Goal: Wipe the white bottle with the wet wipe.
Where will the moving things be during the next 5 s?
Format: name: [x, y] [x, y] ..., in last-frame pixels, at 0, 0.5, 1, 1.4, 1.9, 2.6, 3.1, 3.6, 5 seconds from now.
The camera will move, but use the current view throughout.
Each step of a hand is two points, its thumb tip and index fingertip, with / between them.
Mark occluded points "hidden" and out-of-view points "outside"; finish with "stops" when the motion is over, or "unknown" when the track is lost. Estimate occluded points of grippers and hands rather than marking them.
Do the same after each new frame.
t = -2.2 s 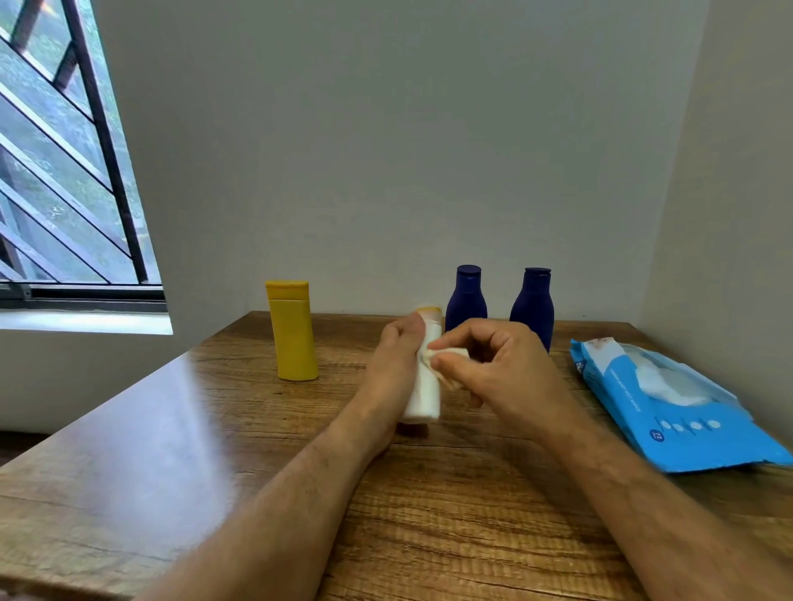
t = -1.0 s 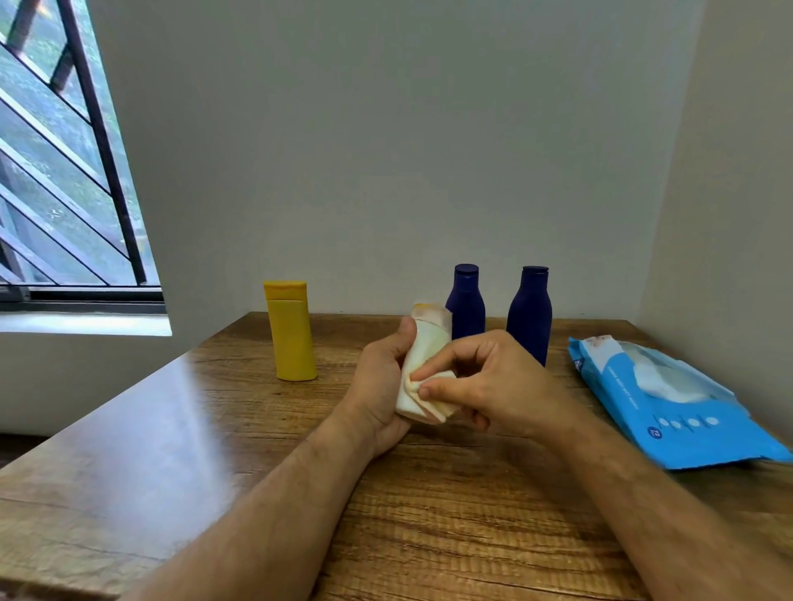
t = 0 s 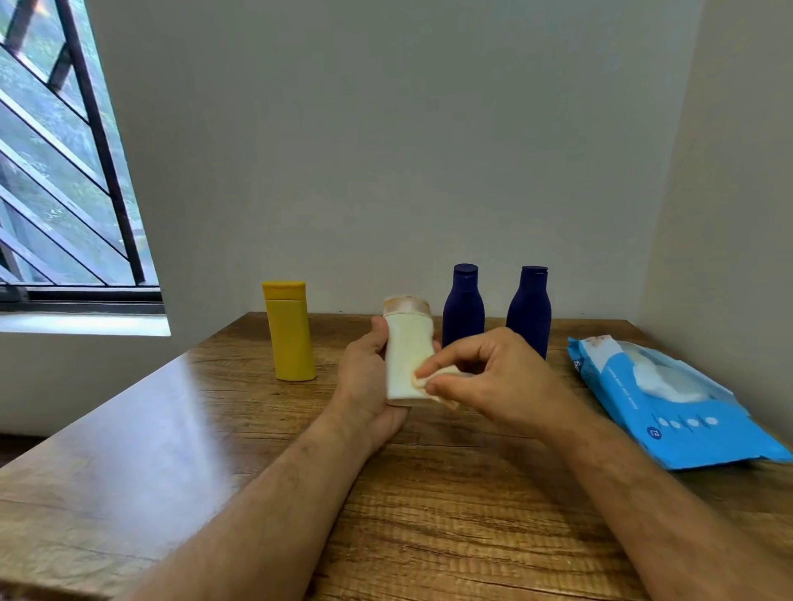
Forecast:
white bottle: [409, 352] [425, 363] [417, 352] [397, 354] [414, 358] [409, 348] [413, 346] [406, 336] [415, 338]
white wet wipe: [436, 379] [439, 360] [446, 350] [429, 383] [451, 340] [434, 354] [441, 350] [446, 333] [447, 334]
left hand: [387, 315]/[417, 323] [406, 317]/[447, 330] [402, 313]/[441, 321] [376, 320]/[368, 304] [410, 342]/[414, 313] [395, 332]/[401, 338] [399, 331]/[406, 336] [390, 326]/[395, 327] [402, 323]/[413, 326]
right hand: [423, 382]/[414, 371] [428, 367]/[417, 349] [437, 347]/[430, 330] [417, 382]/[407, 370] [438, 344]/[434, 329] [426, 359]/[419, 343] [430, 354]/[425, 334] [436, 340]/[433, 324] [439, 342]/[434, 323]

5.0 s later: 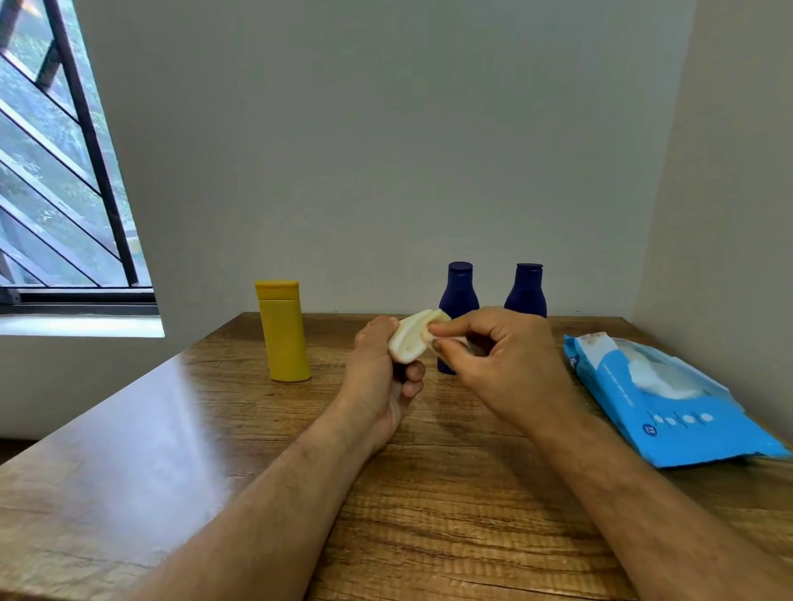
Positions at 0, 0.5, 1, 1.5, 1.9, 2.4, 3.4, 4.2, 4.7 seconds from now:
white bottle: [410, 337] [410, 341] [411, 344] [408, 341] [412, 339] [408, 337] [425, 353] [415, 346] [418, 347]
white wet wipe: [441, 332] [428, 354] [439, 351] [431, 356] [422, 371] [421, 362] [459, 323] [451, 341] [449, 336]
left hand: [397, 322]/[407, 325] [397, 327]/[402, 330] [400, 328]/[403, 330] [400, 326]/[415, 334] [394, 322]/[402, 326] [390, 324]/[397, 325] [443, 360]/[397, 287] [428, 362]/[431, 330] [429, 364]/[433, 329]
right hand: [433, 340]/[428, 321] [423, 355]/[414, 338] [429, 346]/[428, 333] [424, 358]/[420, 344] [410, 377]/[407, 363] [411, 369]/[405, 352] [448, 316]/[449, 301] [433, 340]/[431, 319] [446, 320]/[437, 310]

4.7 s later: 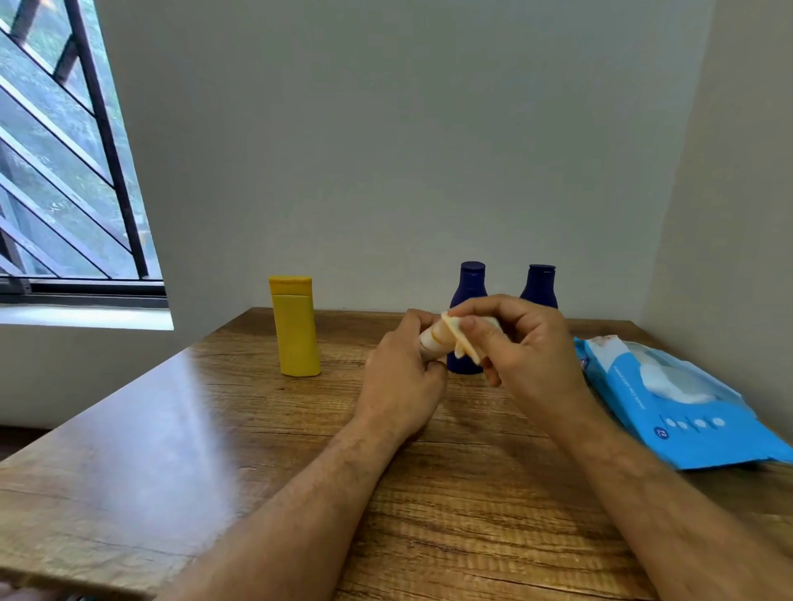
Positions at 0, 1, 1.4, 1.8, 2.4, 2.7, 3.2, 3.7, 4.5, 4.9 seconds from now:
white wet wipe: [463, 335] [504, 317] [524, 310] [524, 328] [454, 331] [462, 329] [466, 328] [477, 312] [461, 322] [474, 325]
left hand: [441, 362]/[446, 328] [434, 368]/[437, 327] [437, 370]/[437, 326] [435, 370]/[435, 328] [422, 370]/[430, 332] [417, 371]/[432, 327] [424, 371]/[433, 324] [450, 365]/[440, 325] [476, 352]/[447, 320] [491, 365]/[434, 313]
right hand: [461, 319]/[452, 308] [468, 336]/[494, 299] [488, 304]/[498, 302] [519, 311]/[506, 296] [450, 338]/[444, 317] [462, 334]/[452, 307] [468, 335]/[457, 311] [479, 317]/[469, 294] [463, 329]/[453, 308] [473, 327]/[467, 308]

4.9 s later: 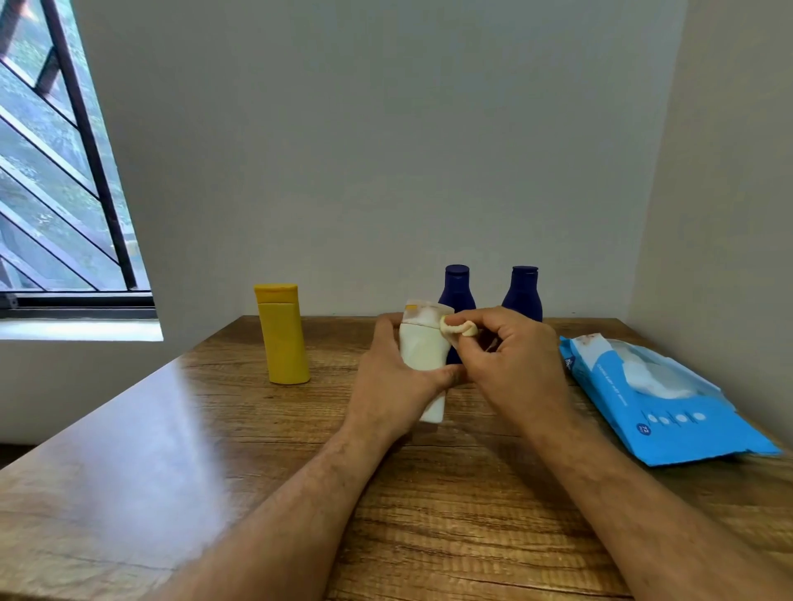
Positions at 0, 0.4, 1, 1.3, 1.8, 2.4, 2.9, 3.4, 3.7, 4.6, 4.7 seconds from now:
white bottle: [425, 358] [426, 356] [426, 364] [429, 367] [420, 350] [429, 355] [429, 350] [433, 379] [424, 360] [391, 337] [393, 336]
white wet wipe: [457, 328] [465, 322] [457, 324] [467, 323] [462, 321] [449, 324] [462, 318] [480, 302] [468, 321] [459, 337] [458, 336]
left hand: [474, 367]/[419, 318] [459, 353]/[409, 321] [415, 336]/[426, 329] [432, 362]/[427, 326] [454, 369]/[424, 330] [456, 386]/[436, 334] [455, 378]/[431, 332] [456, 397]/[450, 352] [453, 361]/[415, 323] [417, 361]/[371, 339] [418, 362]/[369, 336]
right hand: [457, 330]/[450, 312] [461, 323]/[452, 305] [455, 321]/[448, 305] [457, 324]/[450, 308] [453, 322]/[446, 311] [446, 326]/[434, 313] [457, 316]/[451, 305] [488, 295]/[476, 288] [478, 311]/[470, 306] [464, 325]/[463, 313] [463, 325]/[463, 313]

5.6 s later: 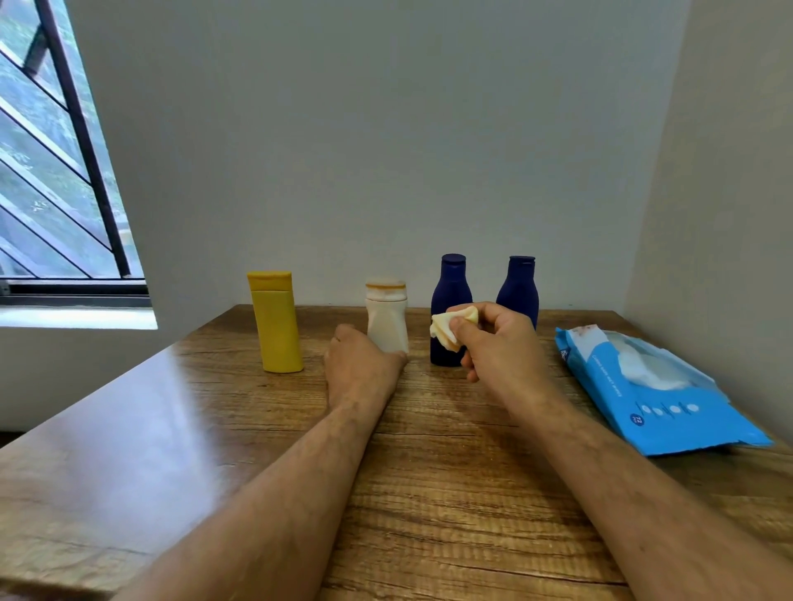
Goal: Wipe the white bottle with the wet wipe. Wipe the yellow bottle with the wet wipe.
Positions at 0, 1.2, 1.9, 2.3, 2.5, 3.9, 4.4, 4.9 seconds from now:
white bottle: [388, 322] [349, 297] stops
white wet wipe: [451, 326] [353, 328] [384, 299] [371, 315] [356, 349] [337, 371] [350, 329] [354, 319]
yellow bottle: [275, 322] [275, 322] [324, 331] [342, 339] [336, 343] [329, 339] [348, 352] [356, 366]
left hand: [406, 354]/[355, 332] [313, 307]/[223, 281] [353, 315]/[329, 295] [344, 304]/[363, 301] [309, 300]/[363, 314] [308, 295]/[349, 288] [330, 310]/[377, 317] [348, 321]/[381, 310]
right hand: [457, 315]/[457, 303] [350, 323]/[342, 318] [380, 294]/[378, 282] [361, 317]/[353, 298] [349, 352]/[334, 341] [330, 369]/[317, 357] [345, 327]/[337, 313] [352, 316]/[346, 298]

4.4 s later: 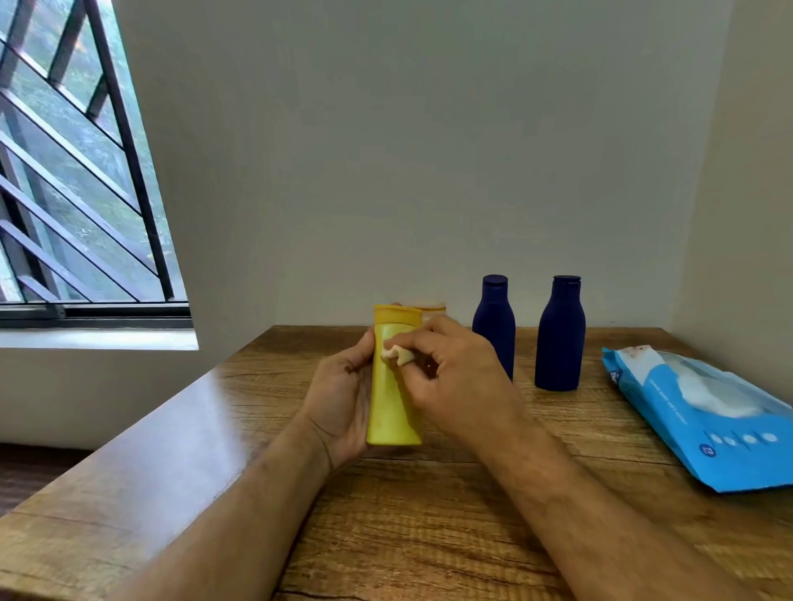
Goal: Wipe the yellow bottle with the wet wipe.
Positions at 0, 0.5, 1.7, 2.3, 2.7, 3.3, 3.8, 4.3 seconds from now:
white wet wipe: [398, 354] [401, 345] [387, 372] [369, 389] [377, 390] [380, 394] [414, 339] [406, 346]
yellow bottle: [393, 377] [401, 391] [377, 379] [369, 382] [371, 381] [369, 377] [384, 394] [384, 400]
left hand: [374, 335]/[421, 341] [393, 346]/[424, 334] [361, 329]/[402, 348] [381, 321]/[421, 353] [359, 320]/[405, 344] [349, 317]/[401, 341] [372, 325]/[412, 352] [386, 341]/[416, 360]
right hand: [393, 353]/[383, 338] [400, 342]/[392, 323] [384, 372]/[376, 362] [361, 391]/[355, 377] [373, 394]/[359, 382] [375, 397]/[361, 388] [405, 340]/[404, 335] [401, 344]/[398, 333]

